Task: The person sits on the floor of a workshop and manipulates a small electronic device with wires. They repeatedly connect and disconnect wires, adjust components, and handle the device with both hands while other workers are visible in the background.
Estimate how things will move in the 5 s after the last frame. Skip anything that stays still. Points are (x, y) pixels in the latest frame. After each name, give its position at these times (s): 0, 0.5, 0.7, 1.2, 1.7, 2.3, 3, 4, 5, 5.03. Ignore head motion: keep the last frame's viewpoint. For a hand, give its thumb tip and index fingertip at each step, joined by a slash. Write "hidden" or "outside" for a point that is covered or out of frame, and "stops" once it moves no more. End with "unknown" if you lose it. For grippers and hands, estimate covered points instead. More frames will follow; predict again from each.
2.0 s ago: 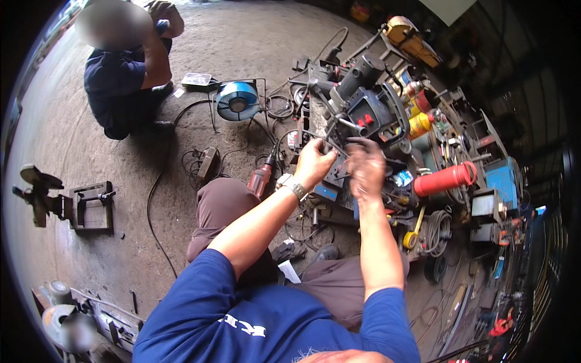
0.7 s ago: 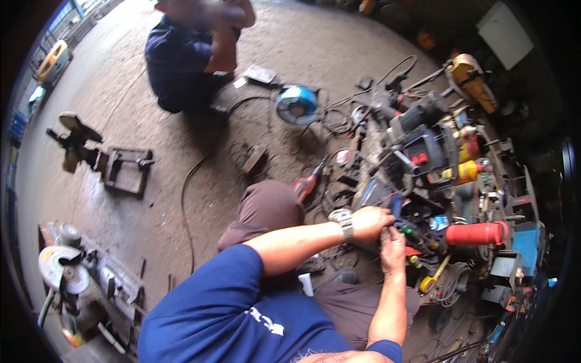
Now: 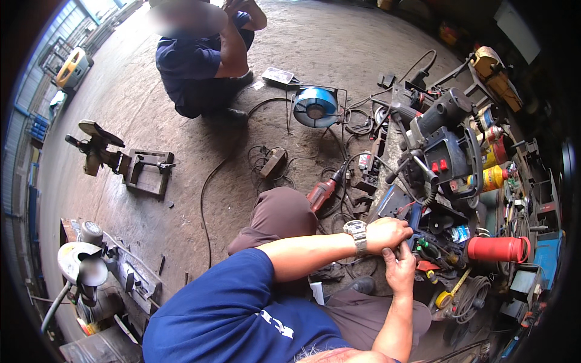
black power cable with exposed wire ends: (372, 154) (372, 154) (372, 154) (372, 154) (372, 154) (372, 154) (372, 154) (384, 162) (387, 166) (388, 169)
left hand: (395, 247)/(406, 235) (389, 225)/(399, 217) (386, 229)/(395, 221) (384, 241)/(395, 230) (387, 244)/(395, 234) (386, 243)/(399, 228) (407, 239)/(406, 224) (411, 212)/(404, 207) (412, 213)/(410, 207) (413, 215)/(409, 209)
right hand: (385, 248)/(393, 236) (376, 228)/(385, 224) (374, 233)/(382, 229) (375, 246)/(382, 233) (376, 244)/(385, 236) (377, 245)/(385, 236) (425, 250)/(428, 241) (422, 221)/(423, 223) (441, 221)/(449, 212) (446, 225)/(454, 215)

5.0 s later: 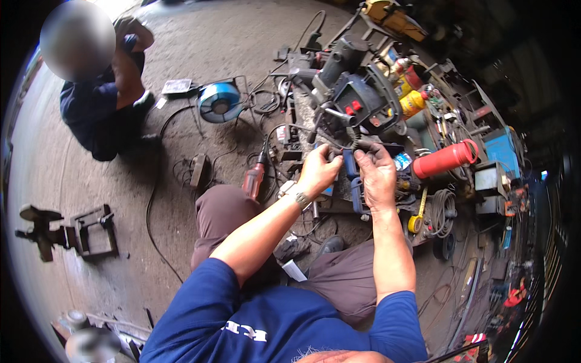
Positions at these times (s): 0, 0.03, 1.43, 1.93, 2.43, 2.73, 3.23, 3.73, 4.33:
left hand: (342, 158)/(337, 154) (344, 160)/(338, 157) (333, 153)/(323, 144) (332, 148)/(327, 152) (335, 158)/(325, 161) (320, 136)/(314, 139) (327, 145)/(321, 137) (333, 147)/(328, 137) (333, 152)/(327, 145)
right hand: (372, 153)/(376, 141) (378, 154)/(382, 142) (323, 158)/(327, 145) (500, 213)/(502, 215) (343, 170)/(343, 162) (324, 158)/(323, 143) (329, 142)/(333, 131) (368, 129)/(368, 110) (320, 153)/(327, 140)

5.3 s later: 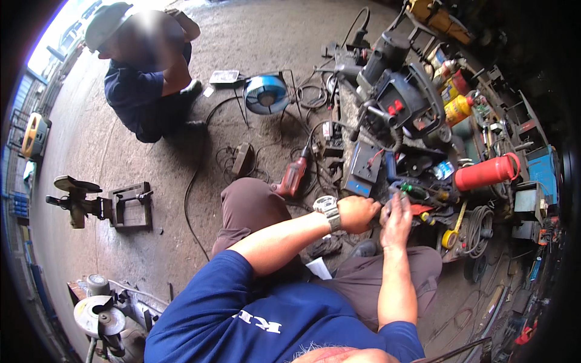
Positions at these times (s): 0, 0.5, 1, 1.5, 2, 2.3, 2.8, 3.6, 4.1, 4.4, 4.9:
left hand: (369, 226)/(371, 211) (357, 220)/(354, 212) (358, 214)/(362, 202) (373, 204)/(376, 193) (374, 213)/(371, 204) (369, 212)/(367, 200) (375, 204)/(374, 193) (392, 210)/(394, 198) (367, 194)/(364, 191) (376, 191)/(370, 197) (386, 196)/(377, 189)
right hand: (396, 196)/(390, 191) (367, 202)/(362, 198) (376, 197)/(375, 193) (379, 209)/(380, 193) (378, 199)/(379, 184) (375, 198)/(377, 183) (382, 199)/(381, 200) (401, 200)/(396, 200) (373, 196)/(370, 199) (376, 200)/(375, 205) (388, 200)/(381, 203)

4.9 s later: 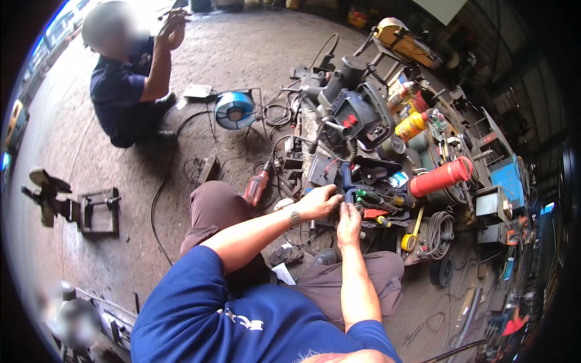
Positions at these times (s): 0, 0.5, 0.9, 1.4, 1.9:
left hand: (342, 197)/(334, 192) (340, 195)/(334, 189) (338, 195)/(332, 197) (329, 191)/(328, 199) (330, 193)/(327, 194)

